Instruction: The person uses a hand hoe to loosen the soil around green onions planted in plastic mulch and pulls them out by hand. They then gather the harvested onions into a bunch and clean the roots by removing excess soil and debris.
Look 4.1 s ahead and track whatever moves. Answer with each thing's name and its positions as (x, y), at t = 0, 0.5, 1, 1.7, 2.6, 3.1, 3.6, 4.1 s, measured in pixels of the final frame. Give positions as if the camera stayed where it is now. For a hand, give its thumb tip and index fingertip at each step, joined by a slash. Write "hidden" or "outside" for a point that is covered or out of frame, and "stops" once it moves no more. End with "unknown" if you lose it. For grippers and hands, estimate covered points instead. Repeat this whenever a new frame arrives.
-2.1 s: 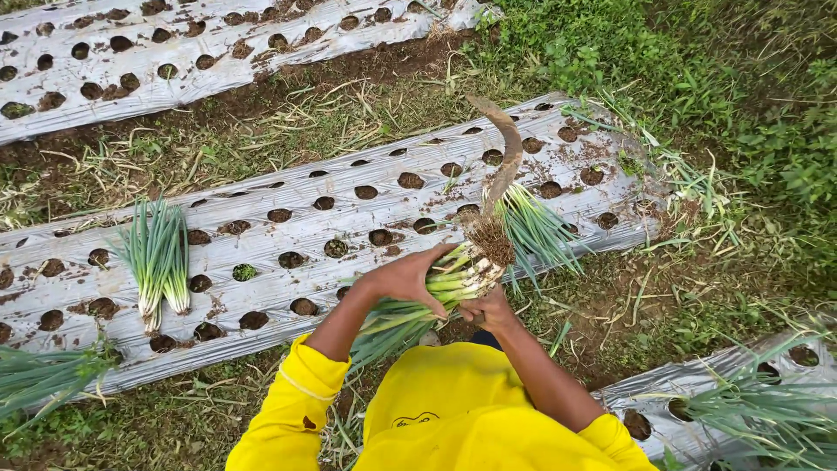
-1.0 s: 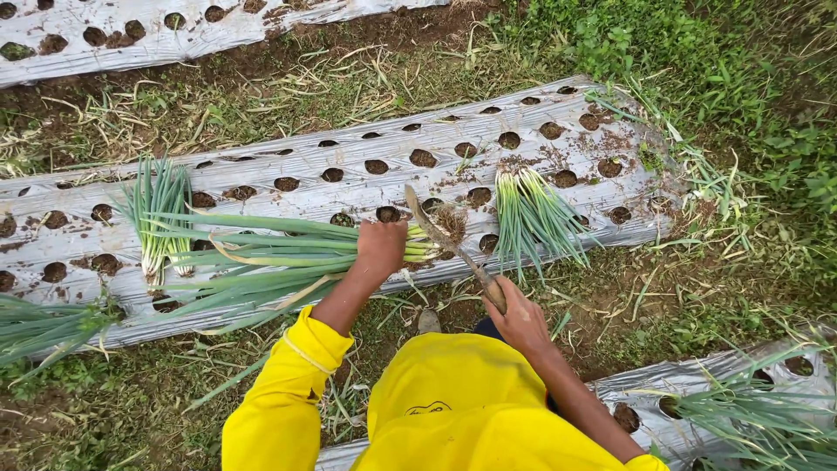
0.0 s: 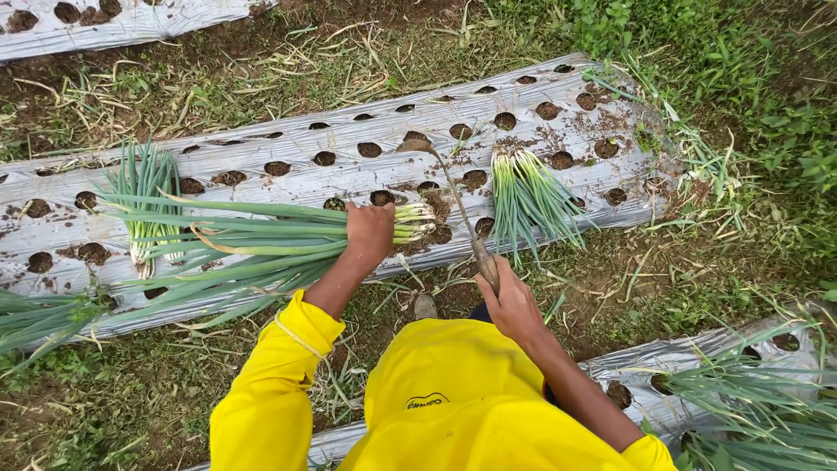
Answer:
bunch of green onions: (327, 233) (323, 241) (327, 251) (338, 244) (396, 203) (332, 203) (295, 177) (394, 217)
curved sickle (hand hoe): (464, 216) (465, 250) (496, 233) (519, 195) (503, 214) (506, 230) (513, 196) (490, 203)
left hand: (379, 231)/(388, 214) (378, 235)/(386, 218) (389, 242)/(384, 218) (404, 238)/(386, 208) (421, 220)/(395, 177) (394, 205)/(397, 178) (355, 173)/(366, 163) (411, 233)/(397, 196)
right hand: (477, 277)/(493, 257) (476, 296)/(487, 282) (488, 281)/(503, 261) (493, 275)/(506, 260) (496, 274)/(507, 260) (502, 275)/(508, 265) (500, 275)/(508, 261) (487, 266)/(494, 253)

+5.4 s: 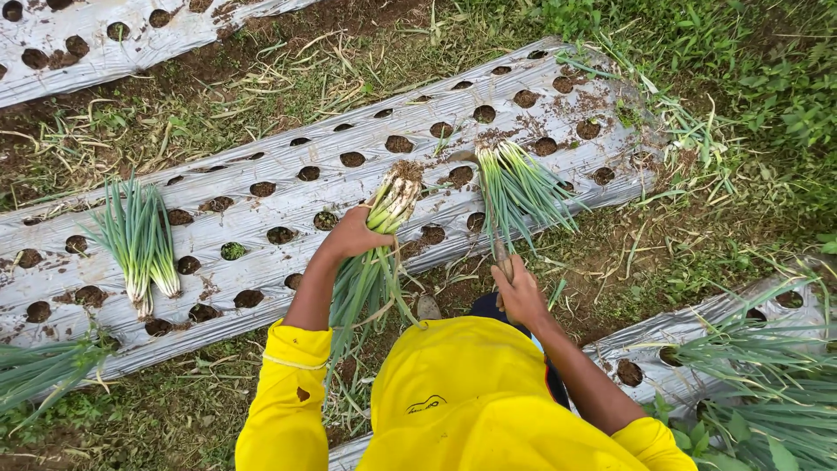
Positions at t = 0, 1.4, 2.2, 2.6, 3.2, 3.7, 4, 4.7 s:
bunch of green onions: (377, 235) (484, 201) (422, 297) (428, 302) (410, 278) (420, 296) (433, 297) (478, 315)
curved sickle (hand hoe): (497, 235) (516, 458) (561, 252) (513, 281) (490, 286) (495, 284) (499, 285) hidden
left hand: (398, 251)/(383, 214) (500, 201)/(483, 191) (414, 294)/(395, 319) (435, 302)/(409, 315) (423, 275)/(395, 274) (432, 293)/(406, 296) (441, 285)/(406, 300) (478, 311)/(476, 293)
right hand: (497, 268)/(506, 258) (506, 452)/(497, 458) (574, 276)/(581, 278) (533, 290)/(540, 284) (516, 287)/(519, 279) (512, 284)/(515, 283) (505, 281)/(496, 280) (491, 314)/(483, 298)

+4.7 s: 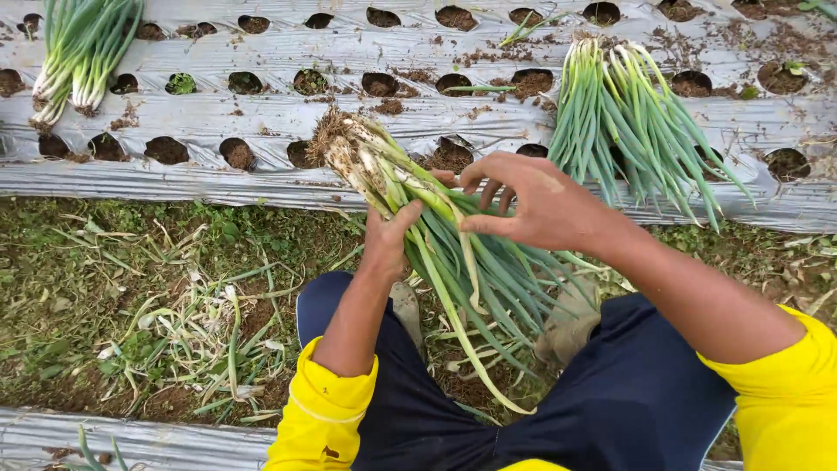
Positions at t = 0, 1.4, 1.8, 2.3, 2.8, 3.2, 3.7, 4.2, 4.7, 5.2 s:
bunch of green onions: (432, 222) (484, 255) (491, 261) (493, 258) (483, 262) (488, 253) (473, 248) (477, 238) (497, 251) (500, 263)
left hand: (434, 203)/(450, 173) (480, 252)/(463, 243) (492, 260)/(464, 231) (491, 246)/(469, 224) (481, 243)/(477, 235) (480, 236)/(474, 234) (469, 216)/(459, 222) (466, 204)/(449, 206) (503, 222)/(469, 216) (520, 240)/(495, 230)
right hand: (463, 228)/(462, 187) (517, 177)/(513, 190) (529, 161)/(526, 179) (542, 141)/(539, 155) (616, 74)/(639, 85) (535, 187)/(539, 178) (479, 239)/(479, 227) (528, 163)/(536, 157) (578, 107)/(597, 111) (617, 103)/(637, 86)

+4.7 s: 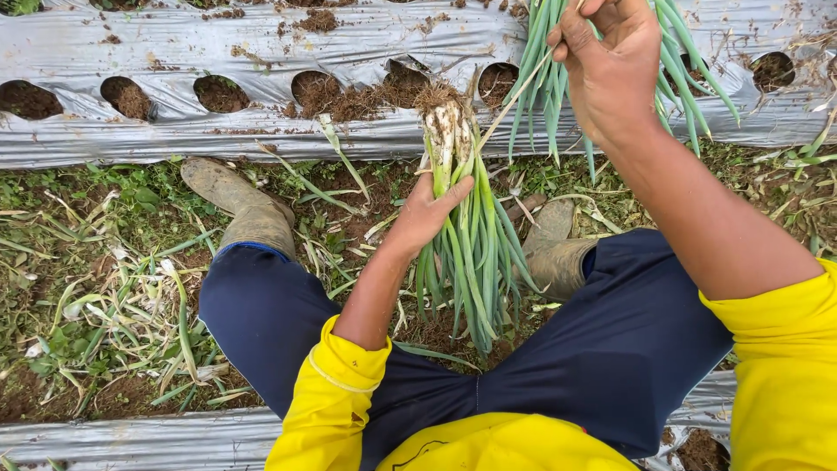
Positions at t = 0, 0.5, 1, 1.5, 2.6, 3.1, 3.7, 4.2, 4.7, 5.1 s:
bunch of green onions: (464, 209) (469, 226) (463, 217) (455, 222) (450, 194) (464, 186) (450, 194) (452, 205) (461, 207) (471, 213)
left hand: (470, 177)/(428, 166) (491, 200)/(460, 182) (471, 188)/(445, 175) (475, 181)/(445, 182) (428, 158)/(416, 159) (459, 180)/(425, 135) (445, 167)/(421, 158) (458, 173)/(428, 161) (480, 180)/(417, 162) (494, 200)/(438, 170)
right hand: (560, 13)/(585, 18) (608, 5)/outside (483, 143)/(478, 125) (483, 123)/(479, 126) (444, 224)/(457, 143) (472, 206)/(445, 134) (464, 174)/(459, 139) (445, 167)/(441, 162) (466, 114)/(470, 110) outside

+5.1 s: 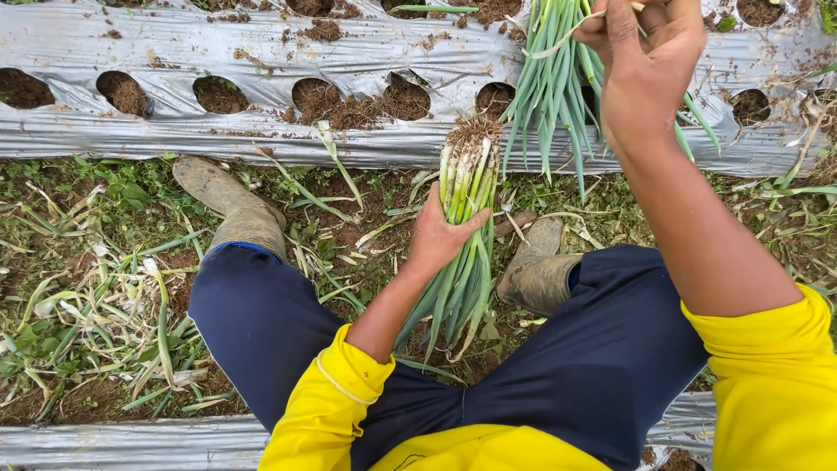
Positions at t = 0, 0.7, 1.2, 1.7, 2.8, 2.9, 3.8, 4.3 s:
bunch of green onions: (464, 225) (460, 231) (461, 229) (461, 214) (457, 161) (447, 151) (445, 159) (451, 161)
left hand: (488, 213)/(434, 182) (474, 204)/(444, 192) (484, 207)/(429, 182) (440, 172)/(419, 166) (466, 153)/(449, 126) (447, 142)/(428, 117) (459, 135)/(423, 118) (468, 141)/(425, 117)
right hand: outside (457, 179)/(466, 180) (535, 68)/(542, 88) (545, 139)/(532, 112) (470, 195)/(485, 116) (469, 179)/(480, 107) (451, 117)/(450, 104) (438, 131)/(453, 111)

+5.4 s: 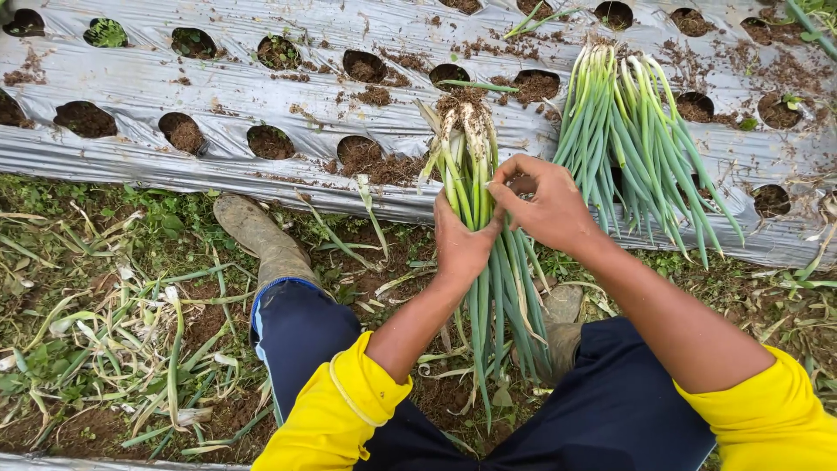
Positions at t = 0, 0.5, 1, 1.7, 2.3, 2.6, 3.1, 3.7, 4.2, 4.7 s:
bunch of green onions: (484, 235) (489, 230) (493, 242) (495, 246) (499, 250) (500, 251) (495, 242) (509, 228) (530, 202) (522, 226)
left hand: (501, 215)/(453, 187) (504, 230)/(470, 194) (501, 240)/(471, 203) (504, 245)/(476, 199) (509, 250)/(489, 213) (509, 249)/(489, 214) (503, 244)/(478, 206) (521, 226)/(476, 181) (488, 187)/(461, 164) (537, 266)/(510, 184)
right hand: (499, 190)/(495, 188) (551, 128)/(557, 134) (566, 137)/(570, 132) (569, 129)/(563, 130) (584, 128)/(577, 126) (587, 125)/(581, 125) (570, 160)/(567, 156) (524, 195)/(535, 169) (563, 168)/(546, 153) (532, 191)/(513, 163)

